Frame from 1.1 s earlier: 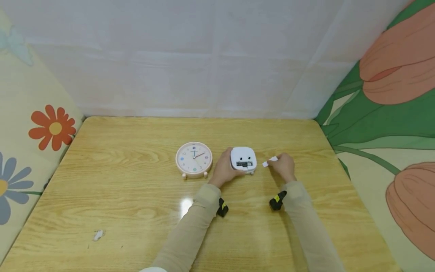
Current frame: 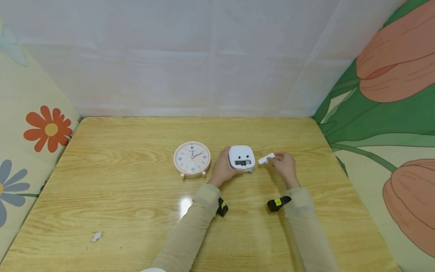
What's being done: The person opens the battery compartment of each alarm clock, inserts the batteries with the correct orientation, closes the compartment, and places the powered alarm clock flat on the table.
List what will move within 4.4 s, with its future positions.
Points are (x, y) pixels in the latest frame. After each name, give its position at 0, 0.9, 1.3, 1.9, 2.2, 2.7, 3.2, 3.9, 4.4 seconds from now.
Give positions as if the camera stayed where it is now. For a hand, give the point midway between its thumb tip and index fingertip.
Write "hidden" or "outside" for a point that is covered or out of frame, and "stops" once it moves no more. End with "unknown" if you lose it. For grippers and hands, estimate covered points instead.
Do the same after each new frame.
small white battery cover: (266, 158) (258, 159) (256, 160) (252, 160) (249, 160) (245, 160) stops
right hand: (274, 157) (265, 158) (263, 159) (259, 158) (256, 159) (252, 159) stops

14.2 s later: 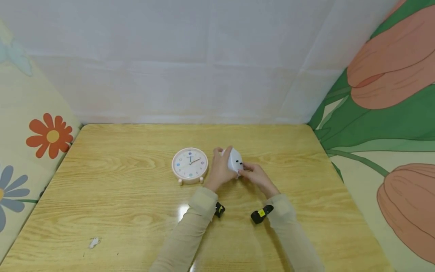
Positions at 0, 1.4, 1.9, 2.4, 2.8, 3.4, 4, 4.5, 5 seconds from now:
right hand: (242, 167) (244, 163) (242, 159) (242, 159) (244, 159) (247, 160) (248, 160) (251, 155) (249, 154)

